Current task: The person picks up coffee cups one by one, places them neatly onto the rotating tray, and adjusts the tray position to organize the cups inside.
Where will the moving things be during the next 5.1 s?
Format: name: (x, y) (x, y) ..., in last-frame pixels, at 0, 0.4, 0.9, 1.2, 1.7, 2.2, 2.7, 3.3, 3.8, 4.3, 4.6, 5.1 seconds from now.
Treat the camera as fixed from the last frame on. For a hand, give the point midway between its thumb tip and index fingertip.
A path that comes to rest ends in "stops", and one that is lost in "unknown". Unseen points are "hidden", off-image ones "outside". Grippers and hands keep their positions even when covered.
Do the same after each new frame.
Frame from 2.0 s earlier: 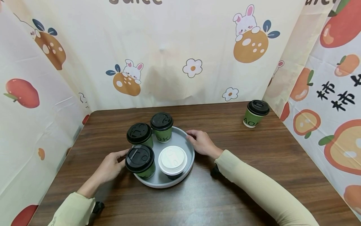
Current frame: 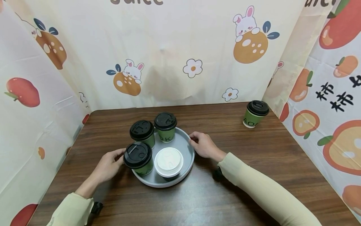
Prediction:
dark cup with white lid: (169, 166) (167, 166) (163, 167) (162, 167) (158, 168) (155, 168) (152, 167) (148, 166) (146, 165) (144, 164) stops
green cup with black lid: (139, 159) (138, 158) (137, 156) (136, 154) (136, 152) (136, 149) (137, 146) (138, 143) (139, 141) (140, 139) stops
green cup with black lid: (143, 136) (145, 134) (147, 133) (148, 131) (150, 130) (153, 129) (155, 129) (158, 128) (160, 127) (162, 127) stops
green cup with black lid: (166, 127) (168, 128) (170, 128) (171, 129) (174, 129) (175, 130) (178, 132) (180, 134) (181, 135) (182, 137) stops
right hand: (188, 140) (189, 142) (191, 145) (191, 148) (192, 151) (193, 154) (192, 159) (191, 163) (190, 167) (188, 171) (188, 173) (187, 174)

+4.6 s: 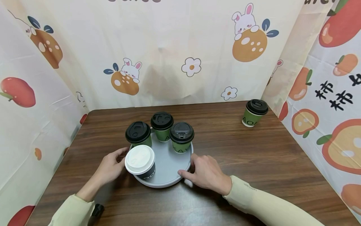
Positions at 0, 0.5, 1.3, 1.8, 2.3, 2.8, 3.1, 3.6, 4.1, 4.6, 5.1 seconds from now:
right hand: (187, 173) (186, 174) (191, 169) (199, 158) (205, 149) (211, 142) (215, 138) (223, 134) (230, 130) (235, 127) (240, 125)

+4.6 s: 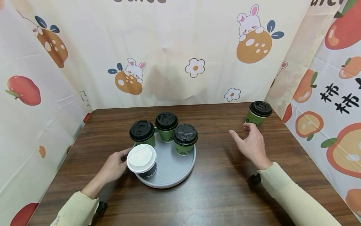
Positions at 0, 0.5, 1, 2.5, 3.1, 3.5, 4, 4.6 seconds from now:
right hand: (239, 128) (244, 127) (250, 125) (264, 120) (264, 119) (263, 117) (262, 116) (262, 115)

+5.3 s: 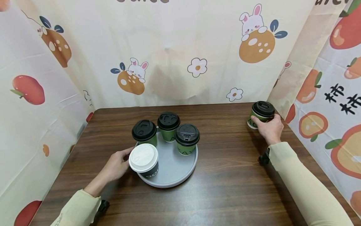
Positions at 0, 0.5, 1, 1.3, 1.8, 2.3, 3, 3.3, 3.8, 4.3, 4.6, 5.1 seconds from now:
green cup with black lid: (261, 116) (261, 115) (260, 115) (261, 115) (258, 115) (255, 116) (252, 117) (251, 118) (248, 120) (245, 122) (243, 123) (240, 126)
right hand: (265, 115) (264, 116) (264, 116) (265, 116) (262, 116) (258, 117) (254, 119) (253, 120) (250, 121) (247, 123) (246, 125) (242, 128)

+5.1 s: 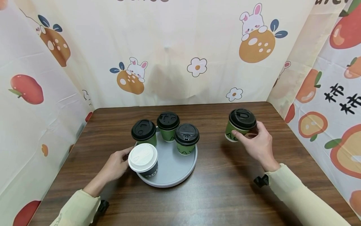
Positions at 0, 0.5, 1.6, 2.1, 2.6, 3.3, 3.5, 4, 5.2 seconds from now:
green cup with black lid: (240, 126) (237, 128) (232, 133) (228, 136) (224, 140) (219, 145) (217, 146) (212, 149) (201, 155)
right hand: (242, 127) (239, 131) (234, 137) (230, 139) (226, 143) (221, 148) (219, 149) (214, 153) (202, 158)

